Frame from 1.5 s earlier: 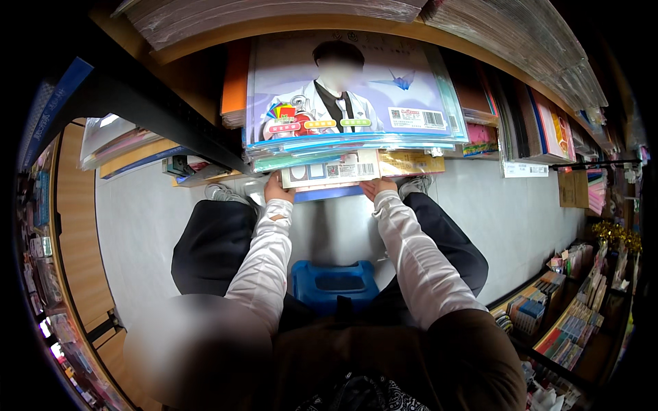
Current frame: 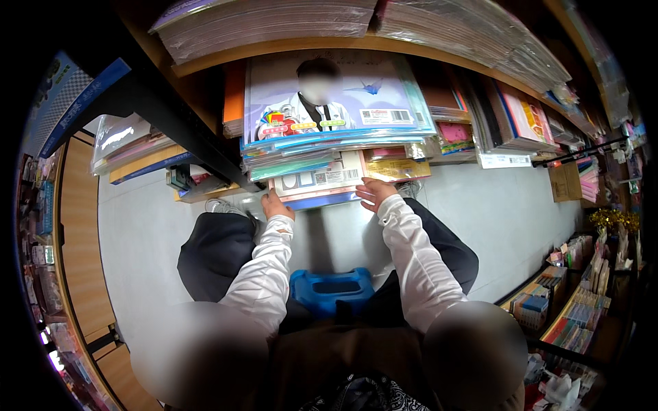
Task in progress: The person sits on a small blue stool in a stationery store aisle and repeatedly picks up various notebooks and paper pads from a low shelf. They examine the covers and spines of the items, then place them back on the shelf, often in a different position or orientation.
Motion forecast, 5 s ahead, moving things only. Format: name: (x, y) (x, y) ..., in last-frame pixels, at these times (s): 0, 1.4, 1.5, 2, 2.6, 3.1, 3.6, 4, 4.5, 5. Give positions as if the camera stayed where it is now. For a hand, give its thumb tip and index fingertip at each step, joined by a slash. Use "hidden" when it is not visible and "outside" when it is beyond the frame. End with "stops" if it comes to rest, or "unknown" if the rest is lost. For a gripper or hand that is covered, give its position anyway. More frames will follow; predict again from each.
blue paper pack with lavender boy cover: (329, 95) (337, 168) (348, 195) (377, 260) (342, 210) (330, 175) (322, 172) stops
white paper pad with peach border: (319, 175) hidden hidden (364, 209) hidden hidden hidden hidden hidden hidden
left hand: (285, 205)/(272, 188) (309, 286)/(327, 277) (320, 313)/(338, 306) (338, 317)/(350, 312) (305, 259)/(316, 249) (294, 211)/(301, 198) (289, 198)/(277, 175) (285, 198)/(271, 177) (282, 198)/(273, 181) (280, 192)/(275, 181)
right hand: (366, 184)/(363, 179) (381, 218)/(366, 216) (384, 216)/(366, 214) (389, 241)/(368, 239) (378, 208)/(352, 205) (363, 203)/(359, 194) (359, 188)/(362, 180) (358, 183)/(357, 174) (356, 187)/(359, 171) (353, 190)/(358, 170)

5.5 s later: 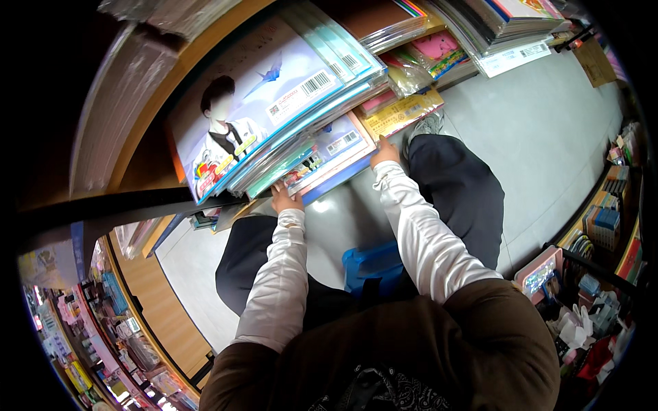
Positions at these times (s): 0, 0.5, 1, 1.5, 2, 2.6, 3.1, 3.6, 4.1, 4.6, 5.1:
blue paper pack with lavender boy cover: (325, 148) (313, 168) (313, 168) (313, 168) hidden hidden hidden hidden hidden hidden hidden
blue paper pack with lavender boy cover: (252, 98) (229, 114) (273, 153) (393, 221) (349, 203) (328, 152) (323, 152) stops
left hand: (297, 191)/(285, 180) (228, 179)/(210, 158) (271, 264)/(282, 243) (357, 316)/(371, 305) (323, 281)/(335, 265) (307, 199)/(310, 184) (298, 193)/(281, 180) (295, 185)/(280, 173) (294, 187)/(280, 175) (293, 187)/(281, 176) (301, 206)/(290, 200)
right hand: (375, 155)/(380, 136) (363, 179)/(361, 174) (374, 167)/(371, 169) (402, 193)/(384, 199) (377, 186)/(354, 193) (378, 147)/(362, 151) (364, 148)/(362, 139) (361, 142)/(359, 133) (365, 148)/(364, 136) (366, 151)/(363, 136) (378, 168)/(380, 155)

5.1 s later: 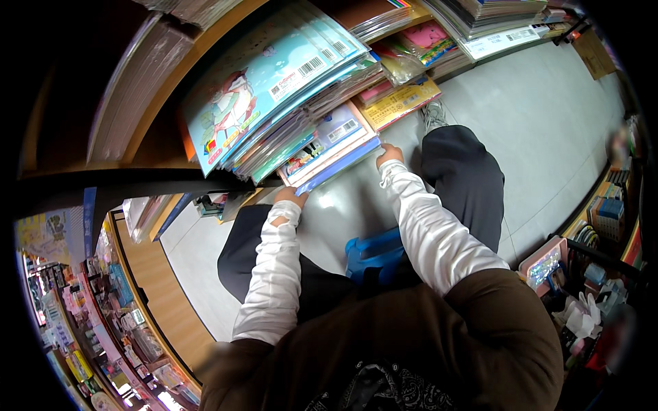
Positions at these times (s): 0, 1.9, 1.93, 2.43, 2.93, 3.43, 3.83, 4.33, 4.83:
blue paper pack with teal girl cover: (257, 92) (376, 195) (370, 194) (328, 147) (329, 134) (327, 135) stops
left hand: (304, 193)/(294, 187) (341, 258)/(351, 245) (337, 253)/(347, 241) (305, 191)/(310, 177) (303, 174)/(288, 165) (303, 177)/(287, 166) (298, 177)/(283, 168) (295, 183)/(282, 171) (295, 181)/(284, 181)
right hand: (378, 157)/(380, 144) (376, 176)/(357, 179) (373, 175)/(354, 178) (378, 136)/(349, 143) (363, 138)/(361, 131) (365, 134)/(360, 127) (359, 138)/(361, 128) (358, 143)/(361, 127) (361, 133)/(362, 130)

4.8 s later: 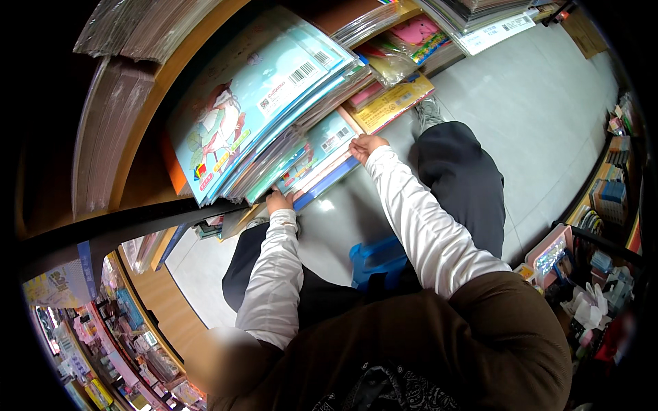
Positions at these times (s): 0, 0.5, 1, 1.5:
left hand: (292, 192)/(279, 193) (290, 191)/(273, 185) (292, 189)/(290, 174) (242, 169)/(230, 145)
right hand: (355, 138)/(356, 134) (361, 134)/(359, 132) (365, 152)/(364, 150) (372, 161)/(369, 162)

